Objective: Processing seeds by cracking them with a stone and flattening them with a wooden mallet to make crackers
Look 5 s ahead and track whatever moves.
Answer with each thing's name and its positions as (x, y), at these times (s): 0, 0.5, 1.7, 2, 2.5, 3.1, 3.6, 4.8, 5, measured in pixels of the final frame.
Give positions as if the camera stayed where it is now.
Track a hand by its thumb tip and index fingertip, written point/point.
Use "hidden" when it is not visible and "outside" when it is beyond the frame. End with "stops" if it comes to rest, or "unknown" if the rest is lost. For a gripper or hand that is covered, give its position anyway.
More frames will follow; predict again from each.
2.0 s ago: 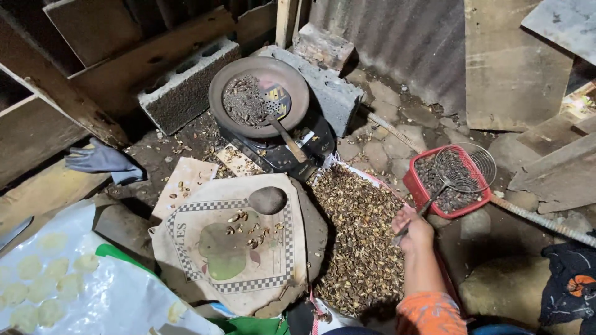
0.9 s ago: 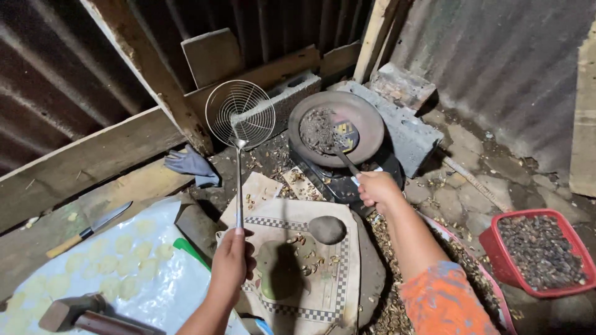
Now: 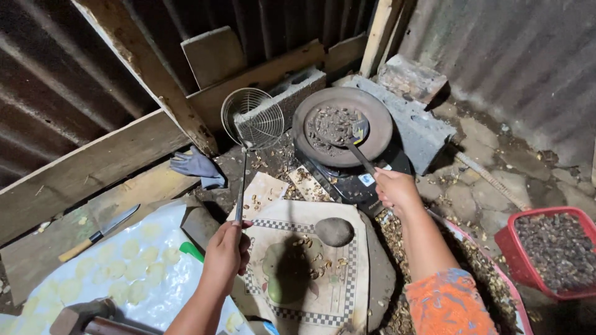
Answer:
wire skimmer with long metal handle: (247, 143) (248, 151) (250, 157) (249, 158) (250, 158) (295, 144) (283, 136) (332, 153) (333, 153)
perforated metal spatula: (352, 137) (367, 138) (344, 137) (350, 138) (349, 140) (379, 129) (352, 150) (366, 137) (363, 128)
left hand: (234, 225)/(250, 227) (232, 233)/(249, 236) (230, 239)/(248, 243) (230, 239)/(247, 242) (232, 238)/(250, 239) (281, 201)/(290, 206) (272, 199)/(282, 205) (313, 195)/(326, 200) (309, 194)/(320, 203)
right hand: (379, 178)/(374, 172) (398, 180)/(395, 173) (374, 175)/(370, 170) (383, 176)/(380, 169) (377, 177)/(375, 170) (416, 175)/(416, 165) (398, 177)/(394, 170) (396, 184)/(393, 173) (388, 180)/(385, 167)

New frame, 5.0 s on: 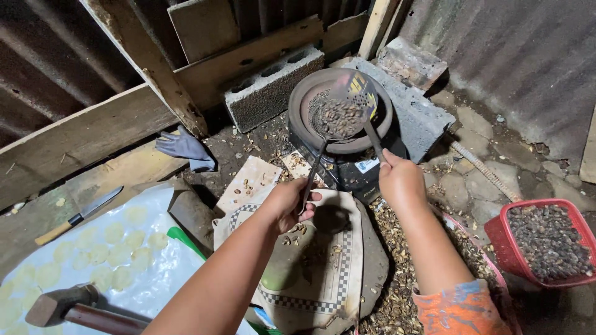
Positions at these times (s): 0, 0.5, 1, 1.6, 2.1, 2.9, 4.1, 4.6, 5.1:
wire skimmer with long metal handle: (328, 138) (327, 137) (327, 137) (327, 137) (327, 137) (327, 137) (316, 108) (311, 105) (311, 98)
perforated metal spatula: (360, 112) (439, 109) outside (590, 273) (590, 272) (593, 260) (379, 93) (358, 106) (350, 103)
left hand: (304, 179)/(315, 189) (293, 268)/(280, 242) (285, 292)/(276, 260) (285, 286)/(276, 256) (293, 294)/(277, 258) (281, 234)/(287, 246) (283, 163)/(297, 171) (273, 158)/(288, 167) (265, 154)/(281, 165)
right hand: (385, 167)/(382, 154) (434, 211)/(445, 182) outside/(578, 334) (535, 311)/(539, 305) (554, 321)/(554, 312) (572, 328)/(564, 313) (398, 155)/(399, 140) (383, 158)/(384, 147) (374, 163)/(371, 147)

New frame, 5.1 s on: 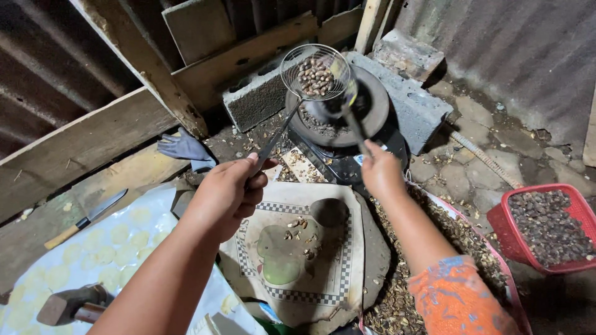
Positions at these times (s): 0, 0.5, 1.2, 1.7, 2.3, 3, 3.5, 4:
wire skimmer with long metal handle: (303, 97) (311, 127) (329, 130) (339, 126) (354, 129) stops
perforated metal spatula: (343, 100) (439, 141) (452, 202) stops
square-headed mallet with brown handle: (86, 312) (86, 312) (86, 312) (86, 312) (86, 312) (70, 315) (137, 293) (75, 263)
left hand: (255, 155)/(273, 165) (284, 179)/(299, 186) (294, 233)/(290, 210) (297, 235)/(294, 227) (294, 249)/(299, 235) outside (42, 314)/(45, 310) (55, 286)/(48, 275)
right hand: (370, 159)/(367, 143) (408, 213)/(412, 205) (332, 189)/(340, 177) (390, 188)/(385, 172) (352, 216)/(343, 207) (85, 331)/(104, 297) (139, 303)/(154, 284) (74, 274)/(97, 250)

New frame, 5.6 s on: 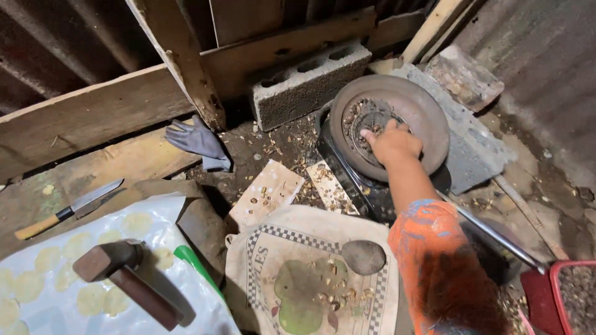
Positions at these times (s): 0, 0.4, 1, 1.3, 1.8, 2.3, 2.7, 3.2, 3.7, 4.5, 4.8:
round grey stone: (363, 257) (363, 257) (363, 257) (359, 258) (339, 288) (341, 275) (343, 283) (339, 287) (330, 269) stops
right hand: (369, 131)/(392, 132) (369, 143)/(372, 140) (326, 303)/(322, 287) (353, 279)/(344, 250) (334, 299)/(334, 272) (333, 285)/(342, 263) (336, 291)/(346, 268) (331, 299)/(335, 272) (323, 277)/(331, 256) (327, 278)/(332, 255) (326, 282)/(326, 255)

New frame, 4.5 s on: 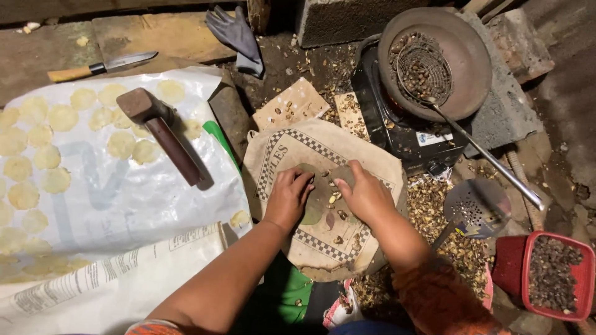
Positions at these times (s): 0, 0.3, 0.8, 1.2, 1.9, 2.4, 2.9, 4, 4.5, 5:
round grey stone: (343, 178) (344, 173) (331, 163) (324, 168) (319, 175) (318, 162) (338, 164) (368, 177) stops
left hand: (312, 186)/(312, 175) (309, 185)/(311, 173) (311, 175)/(308, 171) (302, 190)/(300, 181) (301, 176)/(298, 155) (312, 196)/(294, 163) (310, 200)/(291, 165) (337, 209)/(338, 201) (319, 207)/(314, 212) (323, 209)/(314, 216)
right hand: (340, 181)/(347, 167) (339, 183)/(343, 163) (328, 170)/(334, 154) (320, 179)/(328, 158) (318, 184)/(322, 164) (316, 170)/(322, 153) (336, 178)/(336, 154) (350, 196)/(345, 208) (351, 218)/(348, 215) (363, 203)/(362, 212)

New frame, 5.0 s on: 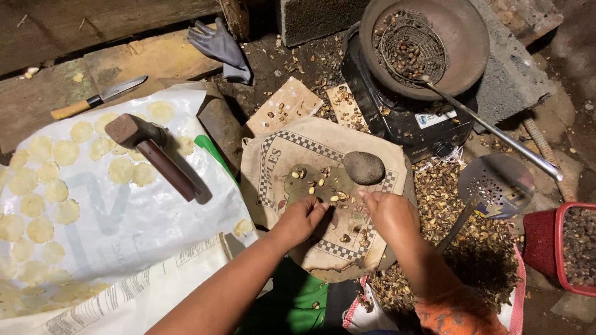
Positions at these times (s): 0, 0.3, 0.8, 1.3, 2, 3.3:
square-headed mallet with brown handle: (150, 150) (150, 150) (150, 150) (150, 150) (150, 150) (74, 185)
left hand: (324, 209)/(317, 217) (328, 230)/(314, 222) (296, 184)/(296, 181) (291, 181)/(298, 177) (84, 142)/(87, 142) (46, 218)/(35, 210)
right hand: (365, 198)/(366, 207) (336, 201)/(335, 199) (324, 187)/(323, 185) (313, 203)/(314, 197) (178, 172)/(187, 157) (64, 191)/(100, 183)

